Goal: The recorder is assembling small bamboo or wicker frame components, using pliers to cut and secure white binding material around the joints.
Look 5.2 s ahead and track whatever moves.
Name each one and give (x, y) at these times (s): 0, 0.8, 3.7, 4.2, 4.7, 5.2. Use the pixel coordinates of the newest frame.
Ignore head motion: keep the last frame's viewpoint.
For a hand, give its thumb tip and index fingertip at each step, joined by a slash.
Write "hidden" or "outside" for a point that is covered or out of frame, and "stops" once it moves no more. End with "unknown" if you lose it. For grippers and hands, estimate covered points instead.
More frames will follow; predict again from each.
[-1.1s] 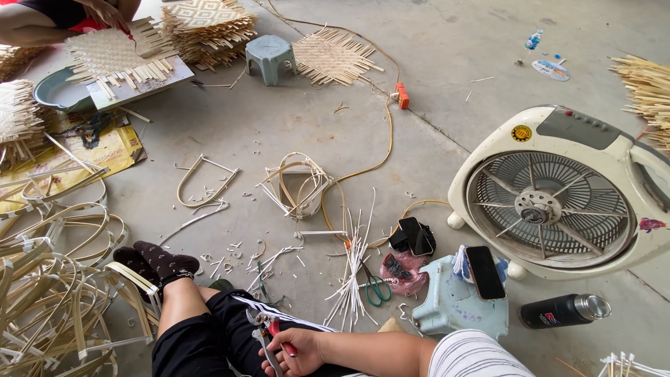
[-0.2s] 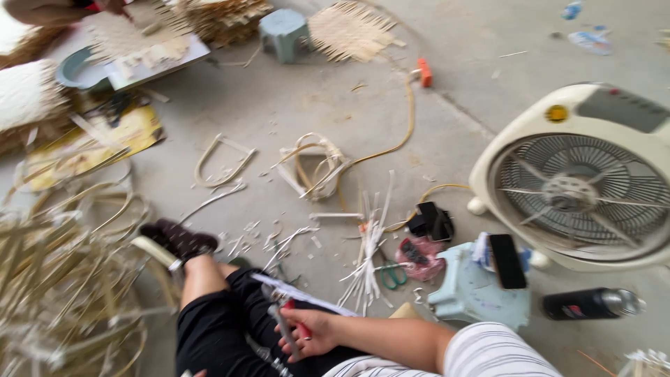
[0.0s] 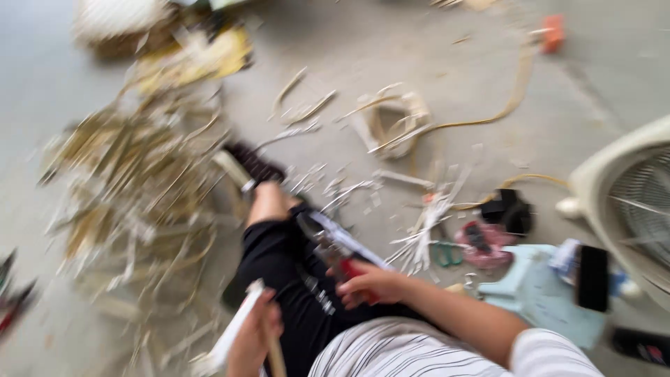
red-handled cutting pliers: (340, 264) (349, 259) hidden hidden (348, 255) (391, 221)
U-shaped bamboo frame with white binding: (251, 333) outside hidden hidden hidden (221, 284)
left hand: (257, 297)/(269, 292) (279, 300)/(289, 287) unknown
right hand: (344, 286)/(331, 272) (369, 301)/(362, 296) (352, 291)/(335, 274) (351, 289)/(338, 283) (356, 289)/(353, 274) (381, 228)/(386, 234)

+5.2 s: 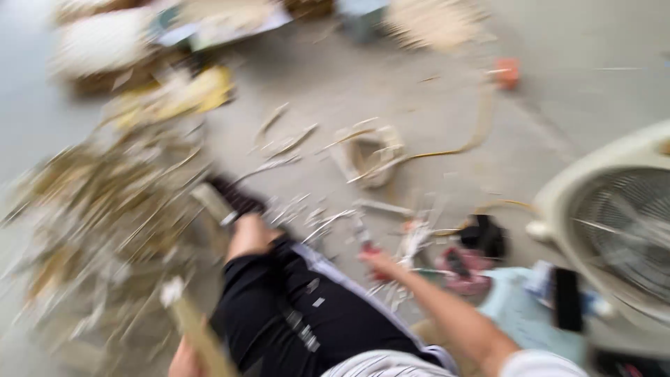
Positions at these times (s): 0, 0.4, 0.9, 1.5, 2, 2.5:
red-handled cutting pliers: (366, 247) (388, 283) (370, 292) (368, 283) stops
U-shaped bamboo frame with white binding: (196, 330) (161, 252) (102, 157) (102, 157) (102, 157) hidden
small bunch of curved bamboo frames: (368, 154) (368, 154) (368, 154) (359, 146) (342, 144) (309, 184)
left hand: (195, 344)/(198, 335) (83, 304)/(97, 301) (238, 284)/(213, 270) (236, 262)/(219, 252) (239, 259)/(223, 252) (242, 271)/(224, 264)
right hand: (358, 256)/(364, 261) (392, 296)/(403, 281) (377, 302)/(381, 284) (360, 180)/(381, 178) (350, 189)/(351, 182) (333, 233)/(327, 227)

